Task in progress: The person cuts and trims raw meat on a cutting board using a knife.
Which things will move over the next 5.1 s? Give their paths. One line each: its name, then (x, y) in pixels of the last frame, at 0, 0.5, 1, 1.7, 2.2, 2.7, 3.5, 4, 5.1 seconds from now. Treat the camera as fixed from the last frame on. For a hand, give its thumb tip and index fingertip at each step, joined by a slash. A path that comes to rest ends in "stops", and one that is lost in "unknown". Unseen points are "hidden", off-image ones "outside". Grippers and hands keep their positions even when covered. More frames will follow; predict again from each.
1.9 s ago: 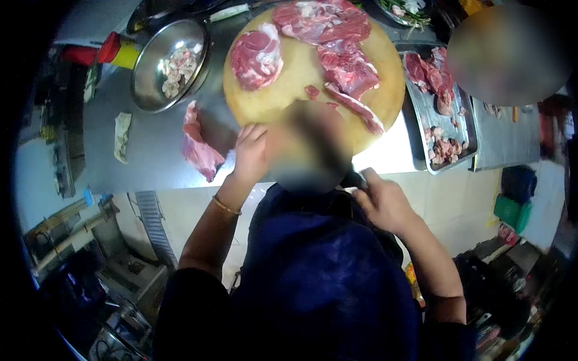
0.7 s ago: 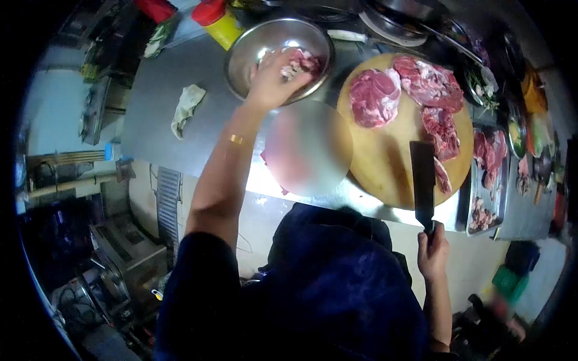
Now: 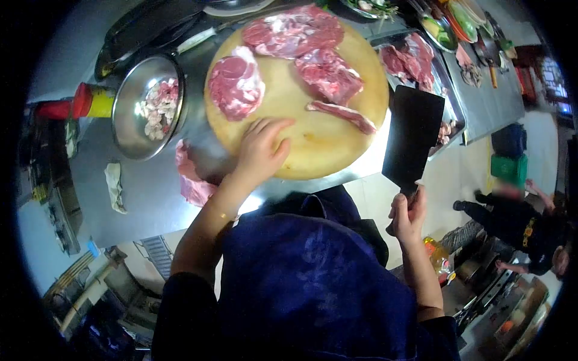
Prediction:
dark steel cleaver: (413, 140) (395, 138) (357, 136) (314, 123) (339, 150) (351, 150) (314, 146) (332, 150) (289, 145)
thin strip of raw meat: (344, 115) (320, 131) (312, 127) (307, 133) (303, 141) (305, 143) (292, 148) (296, 145) hidden
left hand: (286, 140)/(290, 122) (293, 139)/(286, 137) (314, 136)/(309, 127) (308, 140)/(302, 134) (305, 149)/(300, 141) (306, 147)/(300, 142) (292, 152)/(288, 145) (298, 152)/(290, 144) (291, 162)/(284, 154)
right hand: (399, 193)/(405, 186) (406, 196)/(412, 182) (399, 184)/(399, 165) (356, 160)/(362, 148) (384, 197)/(386, 177) (388, 187)/(393, 173) (358, 183)/(363, 166) (379, 195)/(380, 175) (332, 179)/(335, 163)

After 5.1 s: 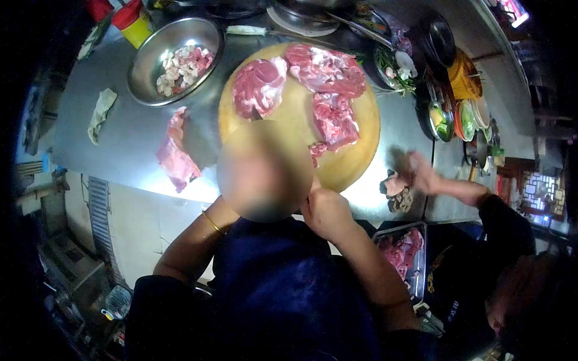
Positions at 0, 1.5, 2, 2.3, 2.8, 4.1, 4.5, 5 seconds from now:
dark steel cleaver: (280, 158) (346, 203) (262, 158) (313, 156) (331, 179) (366, 187) (376, 191) (369, 177)
thick rectangular chunk of raw meat: (335, 120) (335, 120) (335, 120) (335, 120) (335, 120) (348, 133) (343, 134) (326, 137)
handful of diced meat: (316, 151) (314, 162) (228, 110) (175, 68) hidden hidden hidden hidden
left hand: (273, 174)/(272, 164) (323, 171)/(325, 151) (204, 94)/(220, 95) (165, 54)/(161, 43) (171, 144)/(176, 136) (346, 141)/(362, 116) (344, 153)/(366, 123) (326, 152)/(337, 127)
right hand: (303, 203)/(310, 190) (340, 239)/(340, 237) (272, 228)/(283, 220) (310, 217)/(316, 206) (331, 224)/(339, 216) (355, 231)/(363, 228) (366, 231)/(376, 227) (371, 220)/(378, 211)

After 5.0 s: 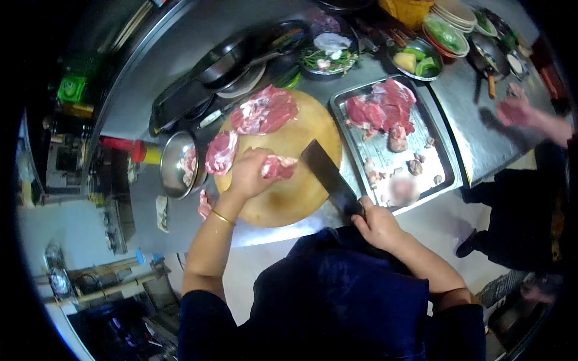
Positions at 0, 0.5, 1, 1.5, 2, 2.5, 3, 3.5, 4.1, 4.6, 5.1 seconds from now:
dark steel cleaver: (331, 179) (328, 174) (320, 172) (310, 172) (260, 183) (260, 177) (248, 167) (266, 181) (242, 166) (304, 166) (267, 162)
thick rectangular chunk of raw meat: (276, 167) (267, 182) (263, 182) (264, 187) (267, 186) (270, 186) (266, 184) (269, 184) (267, 181) (267, 195) (265, 192)
meat slice with white fat edge: hidden hidden hidden hidden hidden hidden hidden hidden hidden (289, 155) (263, 155)
left hand: (278, 179)/(272, 157) (243, 175)/(255, 166) (268, 191)/(262, 185) (257, 195)/(253, 186) (261, 188)/(258, 181) (261, 184)/(261, 180) (261, 186)/(261, 185) (261, 185)/(260, 182) (264, 187)/(263, 185) (262, 196)/(260, 187) (261, 200)/(253, 190)
right hand: (355, 219)/(363, 206) (356, 209)/(364, 197) (347, 211)/(354, 195) (341, 217)/(339, 195) (299, 218)/(293, 201) (292, 212)/(293, 200) (278, 200)/(281, 190) (290, 210)/(293, 200) (266, 191)/(270, 180) (324, 201)/(330, 187) (300, 214)/(301, 198)

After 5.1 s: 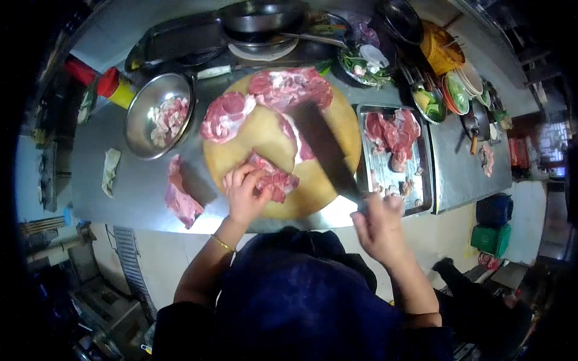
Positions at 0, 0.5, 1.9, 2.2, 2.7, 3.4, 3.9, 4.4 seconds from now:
dark steel cleaver: (327, 151) (297, 179) (275, 163) (283, 168) (279, 170) (313, 138) (296, 188) (261, 168)
meat slice with white fat edge: (297, 138) (306, 121) stops
right hand: (354, 214)/(362, 198) (336, 222)/(335, 202) (304, 200)/(310, 188) (313, 206)/(317, 192) (310, 204)/(313, 193) (333, 215)/(345, 199) (322, 225)/(327, 210) (303, 212)/(307, 201)

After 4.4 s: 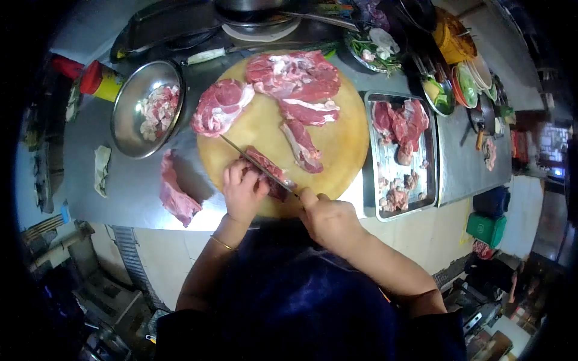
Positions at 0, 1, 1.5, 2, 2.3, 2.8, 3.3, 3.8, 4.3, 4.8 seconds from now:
dark steel cleaver: (262, 168) (261, 161) (258, 157) (293, 179) (368, 135) (325, 162) (326, 158) (326, 157) (319, 162) (320, 164)
thick rectangular chunk of raw meat: (268, 175) (263, 171) (270, 179) (270, 187) (262, 188) (261, 191) (275, 179) (265, 186) (271, 188) (273, 189)
raw meat slice with fat streak: hidden hidden hidden (258, 151) (281, 145) (285, 127) (289, 132) stops
left hand: (263, 180)/(259, 169) (262, 177)/(260, 169) (266, 181)/(265, 172) (266, 186)/(263, 175) (256, 202)/(256, 188) (255, 203)/(262, 190) (270, 176)/(277, 172) (275, 207)/(278, 185) (267, 193)/(260, 168) (271, 186)/(277, 166)
right hand: (308, 216)/(313, 205) (293, 200)/(302, 190) (292, 194)/(296, 183) (321, 215)/(330, 202) (358, 198)/(368, 184) (351, 199)/(359, 186) (351, 199)/(358, 186) (349, 198)/(359, 187) (349, 213)/(352, 190) (343, 214)/(349, 197)

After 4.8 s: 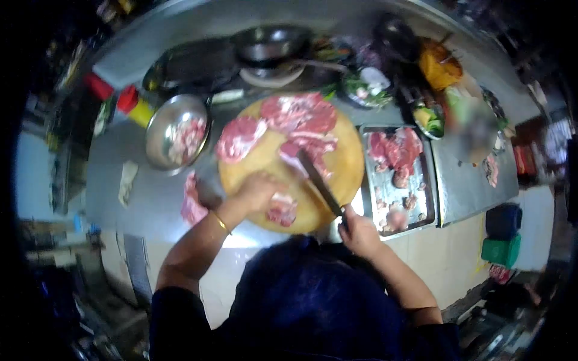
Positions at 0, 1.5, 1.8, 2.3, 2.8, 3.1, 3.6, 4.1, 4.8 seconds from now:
dark steel cleaver: (320, 183) (274, 196) (270, 199) (253, 181) (318, 184) (304, 195) (262, 187) (284, 205) (305, 198)
thick rectangular chunk of raw meat: (281, 208) (270, 186) (268, 186) (264, 186) (268, 203) (270, 197) (266, 204) stops
oval raw meat slice: hidden hidden hidden (272, 181) (282, 167) (288, 172) stops
left hand: (279, 204)/(285, 188) (261, 204)/(264, 196) (258, 205)/(261, 198) (260, 203)/(263, 197) (265, 204)/(267, 196) (272, 204)/(265, 198) (267, 203)/(263, 197) (261, 210)/(261, 203) (267, 204)/(261, 196)
right hand: (341, 226)/(345, 211) (313, 228)/(309, 210) (306, 234)/(306, 218) (280, 210)/(281, 196) (339, 224)/(345, 213) (331, 237)/(334, 219) (293, 215)/(294, 203) (318, 238)/(319, 224) (334, 235)/(336, 221)

